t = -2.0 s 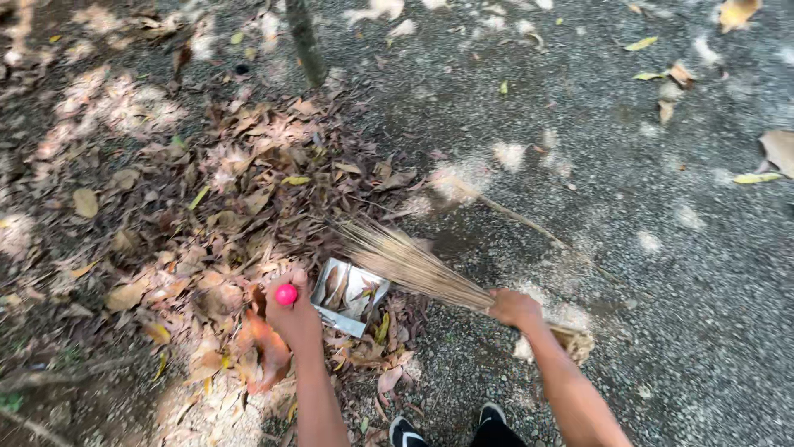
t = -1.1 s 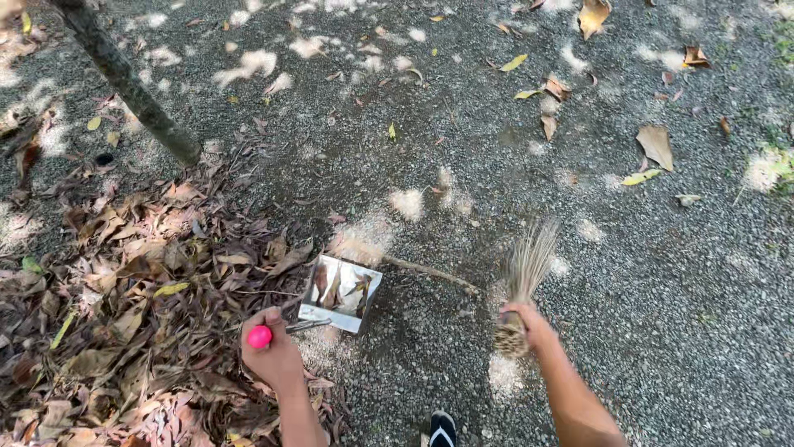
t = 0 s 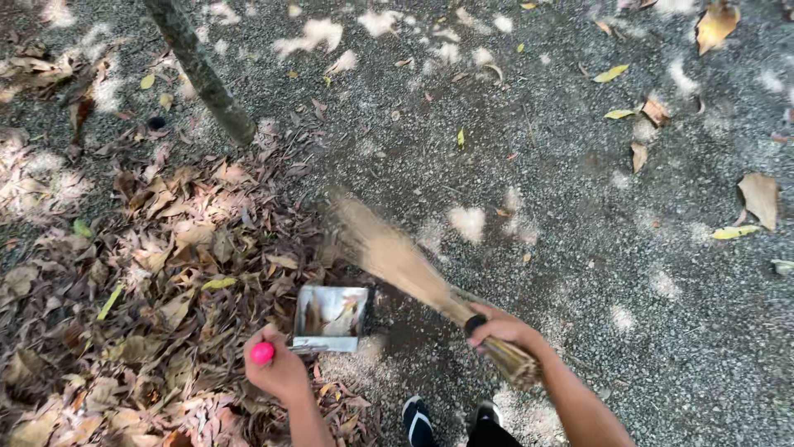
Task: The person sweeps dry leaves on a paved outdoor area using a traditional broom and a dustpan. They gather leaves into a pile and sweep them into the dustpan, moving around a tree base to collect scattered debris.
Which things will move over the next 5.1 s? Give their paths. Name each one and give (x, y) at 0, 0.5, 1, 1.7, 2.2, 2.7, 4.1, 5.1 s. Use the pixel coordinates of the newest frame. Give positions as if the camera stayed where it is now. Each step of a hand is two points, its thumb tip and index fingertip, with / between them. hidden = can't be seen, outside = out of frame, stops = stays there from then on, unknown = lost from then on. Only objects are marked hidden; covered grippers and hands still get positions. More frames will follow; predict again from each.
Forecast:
straw stick broom: (434, 292) (468, 243) (559, 165) (503, 145) (448, 143) (574, 129) (560, 23) (534, 1)
metal dustpan with pink-tipped handle: (330, 318) (344, 251) (391, 201) (385, 169) (393, 143) (439, 99) (438, 7) outside
left hand: (269, 329)/(269, 332) (299, 271)/(298, 274) (329, 240)/(330, 246) (334, 181)/(334, 187) (347, 137)/(347, 140) (395, 105)/(396, 112) (399, 2)/(401, 13) outside
right hand: (474, 345)/(462, 306) (462, 270)/(461, 254) (546, 197)/(542, 182) (505, 176)/(506, 166) (484, 177)/(468, 170) (556, 138)/(551, 153) (546, 45)/(559, 44) (542, 16)/(535, 19)

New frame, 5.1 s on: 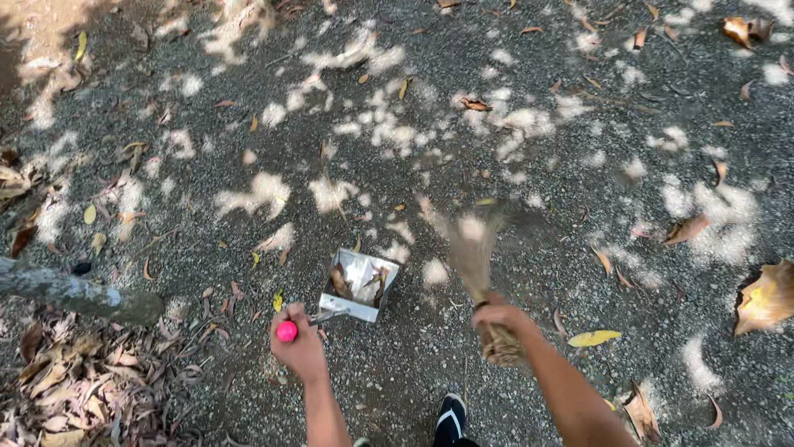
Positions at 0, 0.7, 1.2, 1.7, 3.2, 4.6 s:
straw stick broom: (479, 283) (464, 243) (374, 190) (441, 176) (414, 88) (364, 101)
metal dustpan with pink-tipped handle: (359, 284) (303, 261) (286, 228) (349, 148) (325, 74) (317, 76)
left hand: (296, 305)/(299, 308) (256, 267)/(261, 273) (254, 222)/(259, 229) (312, 134)/(310, 134) (290, 58)/(281, 57) (285, 69)/(279, 62)
right hand: (475, 323)/(482, 297) (438, 265)/(444, 268) (388, 243)/(395, 216) (430, 190)/(431, 193) (403, 105)/(418, 106) (366, 120)/(372, 116)

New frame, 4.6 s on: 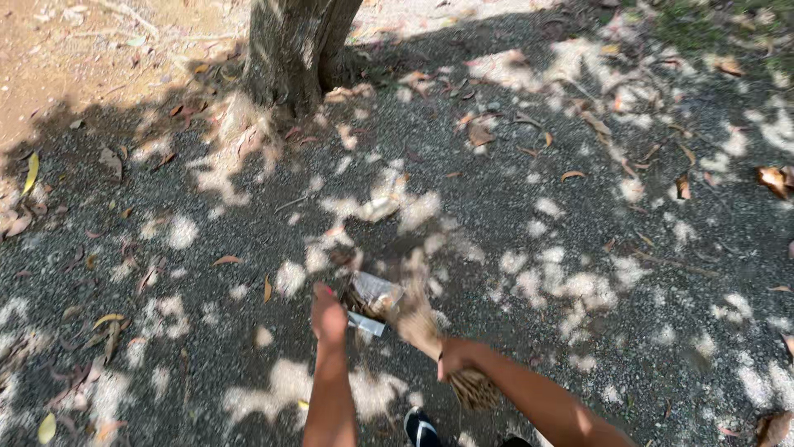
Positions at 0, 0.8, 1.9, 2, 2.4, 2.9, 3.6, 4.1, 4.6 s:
straw stick broom: (432, 338) (549, 224) (400, 146) (412, 128) (371, 168) (384, 160) (360, 165) (405, 137) (412, 139)
metal dustpan with pink-tipped handle: (370, 302) (395, 218) (323, 148) (322, 151) (311, 149) (318, 144) (312, 157) (324, 142) (332, 146)
left hand: (330, 297)/(321, 287) (337, 210)/(333, 203) (291, 138)/(289, 133) (286, 142)/(286, 139) (289, 143)/(282, 139) (296, 144)/(287, 142) (291, 145)/(289, 142) (300, 144)/(295, 139) (297, 137)/(292, 130)
right hand: (445, 381)/(440, 351) (526, 240)/(525, 247) (433, 171)/(422, 162) (431, 157)/(429, 144) (393, 187)/(386, 183) (400, 188)/(399, 175) (400, 188)/(396, 188) (426, 173)/(429, 160) (428, 179)/(434, 154)

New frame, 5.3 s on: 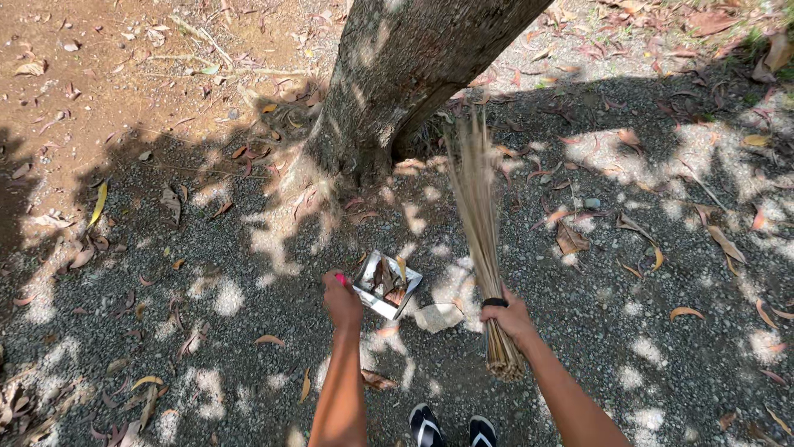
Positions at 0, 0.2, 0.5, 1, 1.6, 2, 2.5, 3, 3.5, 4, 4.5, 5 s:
straw stick broom: (486, 255) (490, 277) (467, 253) (397, 309) (381, 315) (381, 268) (410, 280) (429, 332) (481, 437) (491, 423) outside outside
metal dustpan with pink-tipped handle: (386, 284) (382, 285) (370, 292) (323, 325) (313, 338) (314, 330) (311, 340) (334, 407) outside outside outside outside
left hand: (346, 278)/(338, 271) (345, 280)/(336, 272) (318, 299)/(309, 289) (284, 331)/(274, 322) (266, 331)/(269, 328) (283, 335)/(272, 332) (269, 361)/(254, 361) (275, 411)/(261, 411) outside outside outside outside
right hand: (485, 314)/(495, 289) (486, 310)/(487, 300) (456, 311)/(467, 284) (450, 351)/(430, 308) (434, 332)/(408, 308) (406, 304)/(400, 279) (439, 325)/(432, 298) (482, 384)/(465, 334) outside/(497, 446) outside/(506, 444) outside outside

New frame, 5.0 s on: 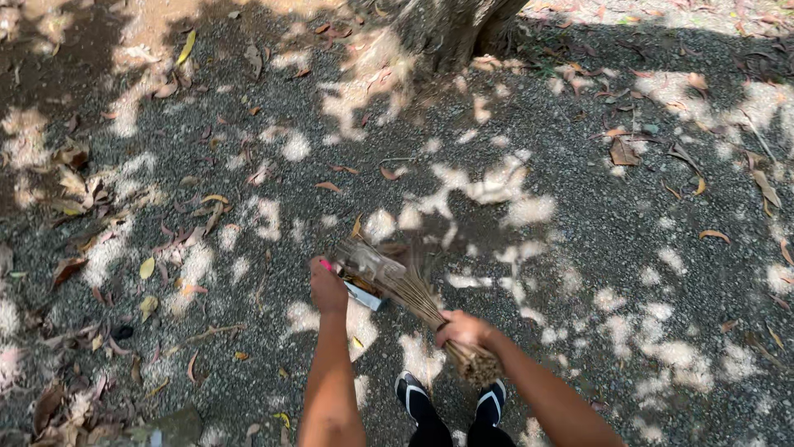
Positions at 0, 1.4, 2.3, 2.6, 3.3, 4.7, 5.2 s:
straw stick broom: (422, 304) (406, 231) (284, 262) (290, 203) (298, 221) (299, 228) (289, 229)
metal dustpan with pink-tipped handle: (365, 281) (273, 266) (225, 266) (211, 265) (207, 255) (209, 262) (231, 268)
left hand: (332, 269)/(321, 259) (209, 304)/(195, 305) (161, 272)/(150, 272) (150, 262)/(138, 263) (154, 261)/(145, 261) (156, 277)/(145, 277) (175, 275)/(169, 278)
right hand: (441, 334)/(440, 334) (404, 263)/(400, 239) (293, 285)/(300, 275) (311, 242)/(313, 226) (291, 252)/(299, 244) (278, 263)/(298, 243) (298, 270)/(308, 240)

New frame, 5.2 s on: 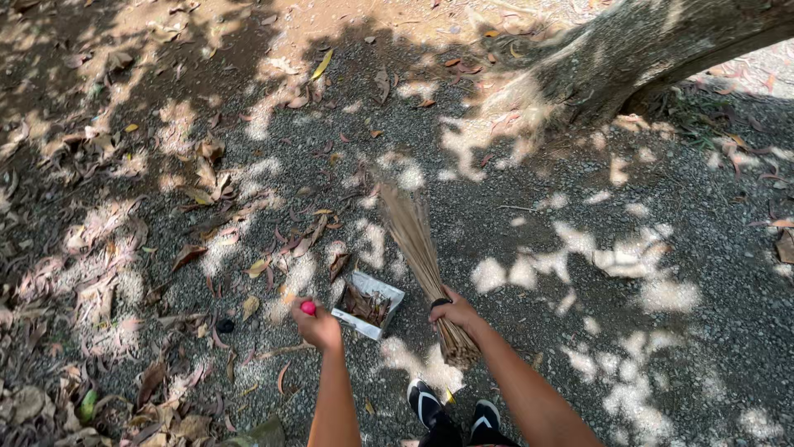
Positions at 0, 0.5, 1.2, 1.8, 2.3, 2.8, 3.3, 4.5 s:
straw stick broom: (426, 273) (436, 228) (469, 159) (515, 126) (535, 124) (500, 120) (445, 137) (463, 52)
metal dustpan with pink-tipped handle: (367, 304) (388, 272) (423, 164) (429, 138) (418, 139) (412, 151) (411, 158) (415, 150)
left hand: (317, 302)/(311, 303) (338, 245)/(330, 241) (377, 149)/(369, 148) (388, 137)/(382, 136) (386, 127)/(376, 124) (390, 140)/(384, 132) (400, 140)/(392, 135) (396, 115)/(386, 119)
right hand: (433, 320)/(439, 287) (457, 269)/(449, 247) (481, 177)/(476, 172) (502, 150)/(503, 151) (519, 141)/(523, 145) (524, 146)/(528, 133) (463, 154)/(458, 157) (467, 67)/(464, 73)

